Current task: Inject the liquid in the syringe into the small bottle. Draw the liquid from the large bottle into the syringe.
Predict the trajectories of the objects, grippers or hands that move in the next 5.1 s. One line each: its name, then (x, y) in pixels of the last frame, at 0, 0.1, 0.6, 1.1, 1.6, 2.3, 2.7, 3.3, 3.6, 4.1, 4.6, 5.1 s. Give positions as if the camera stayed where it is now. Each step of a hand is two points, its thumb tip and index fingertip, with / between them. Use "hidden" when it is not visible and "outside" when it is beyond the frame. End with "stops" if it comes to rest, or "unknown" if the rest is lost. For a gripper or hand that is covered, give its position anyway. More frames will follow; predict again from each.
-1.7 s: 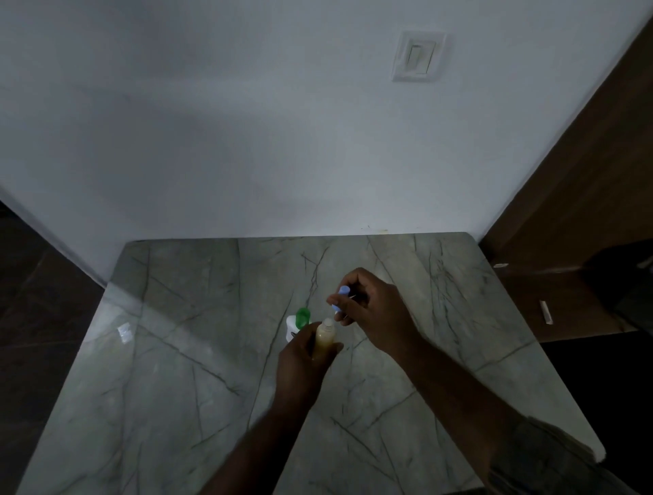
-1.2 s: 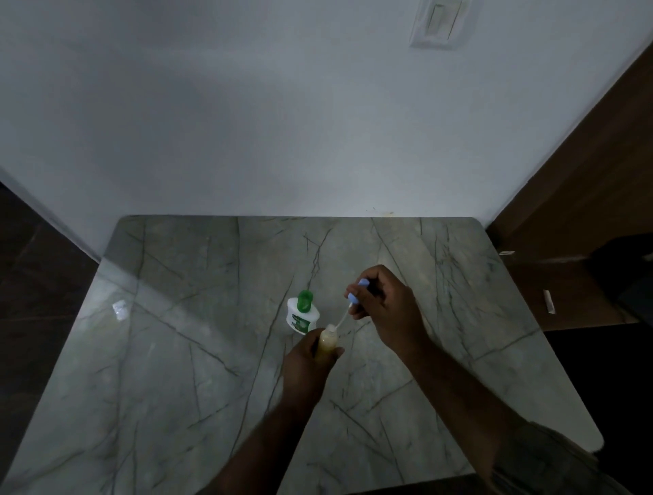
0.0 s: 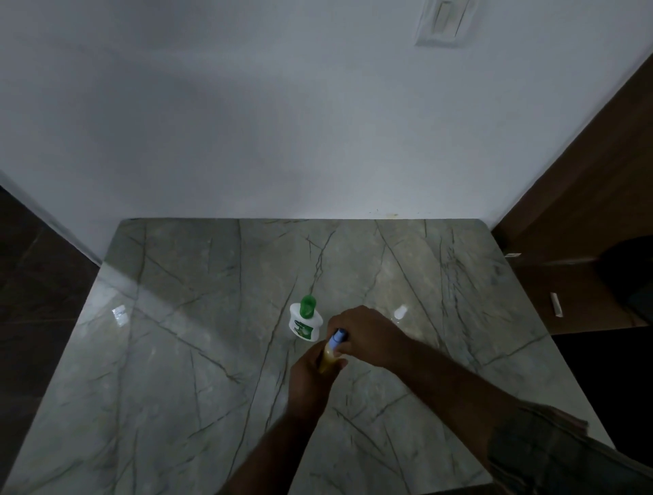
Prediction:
small bottle of yellow liquid: (328, 358) (327, 359) (326, 358) (328, 356) (333, 363) (336, 354) (358, 329) stops
blue spray cap with tube: (337, 339) (336, 338) (332, 345) (335, 341) (340, 351) (343, 330) (364, 321) stops
small clear bottle: (395, 320) (395, 320) (395, 320) (395, 320) (395, 320) (395, 320) (395, 320) (395, 320) (395, 320) (398, 323) (356, 373) (339, 386)
white spray cap with tube: (401, 311) (401, 311) (401, 311) (401, 311) (401, 311) (401, 311) (401, 311) (401, 311) (401, 311) (401, 313) (364, 355) (349, 366)
left hand: (345, 360)/(339, 345) (344, 358)/(339, 347) (343, 361)/(337, 349) (343, 360)/(338, 347) (349, 369)/(343, 350) (350, 357)/(351, 338) (305, 352)/(280, 340) (323, 328)/(303, 303) (321, 321)/(299, 310) (320, 337)/(283, 317) (359, 385)/(355, 364) (336, 395)/(342, 388)
right hand: (333, 341)/(333, 336) (328, 342)/(332, 335) (335, 342)/(325, 343) (339, 342)/(335, 339) (327, 340)/(341, 337) (338, 339)/(345, 335) (360, 324)/(359, 319) (355, 327)/(360, 317) (379, 348)/(394, 336) (386, 325)/(400, 314) (345, 378)/(357, 361) (343, 379)/(340, 372)

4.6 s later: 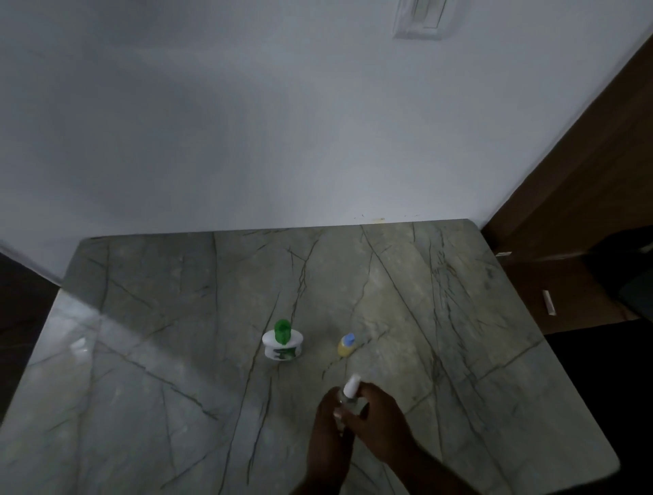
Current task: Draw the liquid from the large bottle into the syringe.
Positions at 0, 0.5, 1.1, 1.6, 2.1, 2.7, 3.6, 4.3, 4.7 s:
small clear bottle: (344, 406) (326, 422) (321, 426) (292, 418) (292, 415) (287, 392) (275, 373) (288, 376) (286, 378)
white spray cap with tube: (352, 386) (335, 403) (328, 407) (376, 370) (346, 364) (344, 373) stops
left hand: (348, 416)/(344, 392) (324, 429)/(329, 423) (327, 437)/(321, 416) (304, 436)/(299, 423) (301, 434)/(296, 422) (297, 391)/(295, 395) (289, 357)/(293, 384) (282, 351)/(306, 364) (284, 356)/(306, 369)
right hand: (332, 413)/(345, 389) (330, 417)/(326, 407) (318, 400)/(332, 397) (366, 378)/(375, 373) (340, 361)/(347, 363) (329, 368)/(332, 363) (282, 335)/(280, 322) stops

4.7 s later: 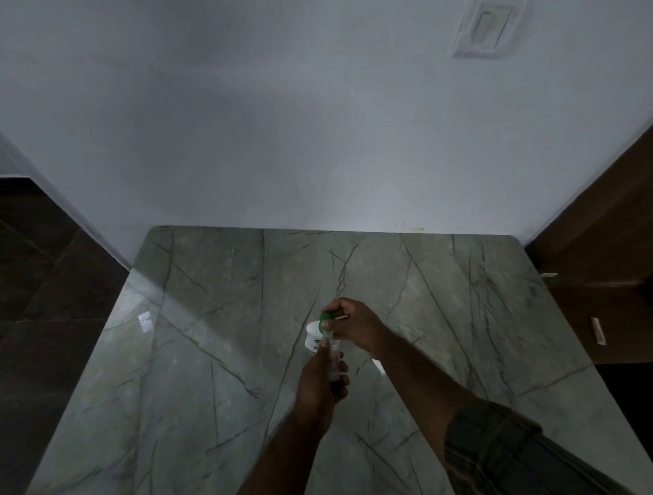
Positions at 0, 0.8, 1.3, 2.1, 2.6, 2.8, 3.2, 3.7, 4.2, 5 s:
left hand: (330, 340)/(348, 356) (338, 352)/(336, 356) (337, 358)/(328, 357) (337, 357)/(329, 360) (337, 358)/(330, 361) (338, 355)/(332, 358) (338, 353)/(333, 357) (339, 357)/(329, 358) (339, 355)/(331, 357) (339, 353)/(329, 349)

